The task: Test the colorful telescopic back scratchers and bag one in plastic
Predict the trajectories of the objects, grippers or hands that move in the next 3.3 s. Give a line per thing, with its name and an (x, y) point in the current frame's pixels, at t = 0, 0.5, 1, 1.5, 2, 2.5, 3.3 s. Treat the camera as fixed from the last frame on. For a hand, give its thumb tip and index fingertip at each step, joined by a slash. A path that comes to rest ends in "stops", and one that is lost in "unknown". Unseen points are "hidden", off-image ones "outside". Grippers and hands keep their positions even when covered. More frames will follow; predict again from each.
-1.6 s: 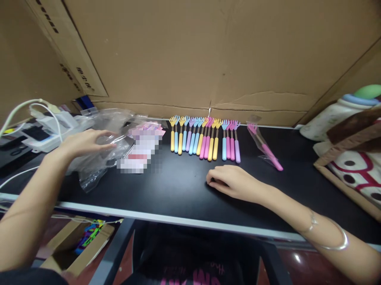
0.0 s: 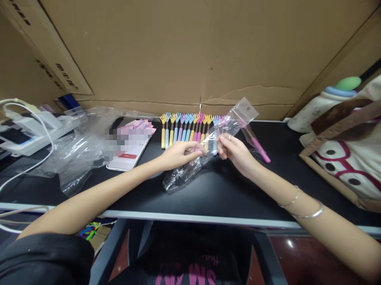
long clear plastic bag: (210, 146) (188, 136) (183, 130) (184, 130) (180, 133) (178, 133) (190, 143)
left hand: (204, 152)/(204, 153) (198, 140)/(195, 136) (162, 106)/(167, 106) (157, 105)/(158, 105) (163, 105)/(163, 108) (155, 100)/(156, 102) (196, 151)/(202, 132)
right hand: (219, 136)/(219, 143) (205, 157)/(206, 150) (209, 152)/(208, 150) (210, 152)/(210, 151) (207, 158)/(206, 157) (207, 158)/(206, 157) (211, 148)/(210, 146)

